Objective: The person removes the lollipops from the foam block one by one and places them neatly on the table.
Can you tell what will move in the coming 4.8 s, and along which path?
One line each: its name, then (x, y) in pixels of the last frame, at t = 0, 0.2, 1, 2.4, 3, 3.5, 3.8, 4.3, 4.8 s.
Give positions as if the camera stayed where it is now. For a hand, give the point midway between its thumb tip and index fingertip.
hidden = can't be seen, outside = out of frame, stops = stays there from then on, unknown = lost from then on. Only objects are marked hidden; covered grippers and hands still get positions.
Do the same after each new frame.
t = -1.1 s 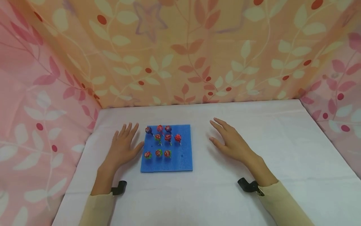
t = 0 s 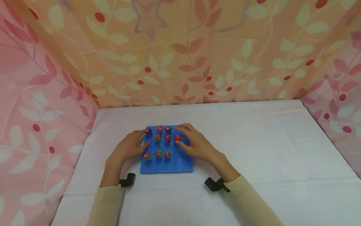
red lollipop: (178, 138) (178, 138) (178, 138) (180, 131) (192, 129) (203, 129) (206, 130) (207, 131) (206, 133)
right hand: (174, 137) (174, 137) (176, 140) (179, 130) (191, 131) (202, 130) (205, 131) (207, 134) (206, 134)

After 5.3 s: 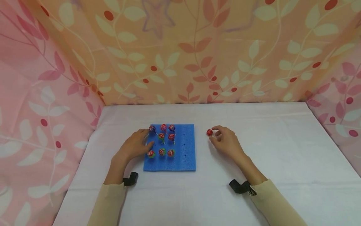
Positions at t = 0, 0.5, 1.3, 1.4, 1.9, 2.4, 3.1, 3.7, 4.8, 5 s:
green and red lollipop: (171, 153) (171, 153) (171, 153) (171, 153) (171, 152) (171, 152) (172, 148) (183, 143) (204, 134) (206, 133)
right hand: (211, 134) (201, 136) (179, 151) (176, 153) (169, 155) (169, 154) (170, 151) (183, 147) (203, 137) (205, 136)

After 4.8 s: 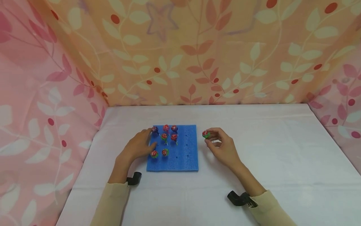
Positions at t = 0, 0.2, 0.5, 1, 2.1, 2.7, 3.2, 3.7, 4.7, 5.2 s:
green and red lollipop: (206, 134) (208, 134) (212, 133) (222, 132) (222, 136) (220, 135) stops
right hand: (205, 137) (207, 136) (211, 135) (222, 135) (223, 137) (220, 137) (219, 135) (220, 134) (201, 135) (189, 137)

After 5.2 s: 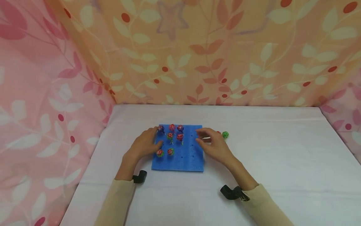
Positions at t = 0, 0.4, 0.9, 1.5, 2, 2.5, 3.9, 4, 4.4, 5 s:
dark red lollipop with yellow stick: (180, 137) (180, 137) (180, 137) (180, 137) (180, 137) (180, 137) (193, 135) (195, 134) (203, 134) (210, 133)
right hand: (195, 137) (189, 136) (184, 138) (180, 140) (179, 140) (178, 140) (191, 137) (194, 137) (202, 137) (209, 136)

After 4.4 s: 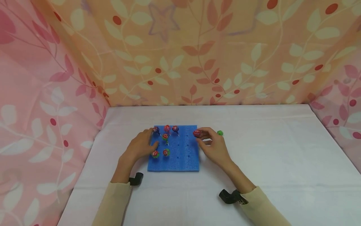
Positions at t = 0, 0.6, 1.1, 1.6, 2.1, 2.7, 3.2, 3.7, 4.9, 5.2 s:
dark red lollipop with yellow stick: (197, 134) (204, 132) (210, 132) (215, 131) (220, 131) (224, 132) (228, 132) (227, 133) stops
right hand: (197, 136) (203, 136) (209, 135) (215, 133) (221, 134) (225, 135) (228, 134) (228, 136) (225, 135) (220, 135)

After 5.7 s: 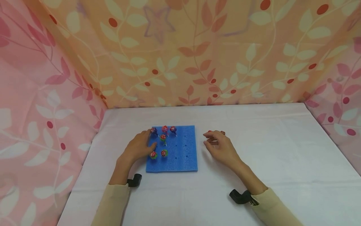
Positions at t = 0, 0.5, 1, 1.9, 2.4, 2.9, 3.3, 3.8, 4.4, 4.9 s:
green and red lollipop: (164, 153) (164, 153) (164, 153) (164, 153) (164, 154) (164, 154) (163, 154) (164, 151) (172, 148) (182, 145)
right hand: (204, 140) (192, 143) (181, 147) (166, 153) (163, 155) (162, 156) (161, 156) (162, 153) (171, 149) (180, 148)

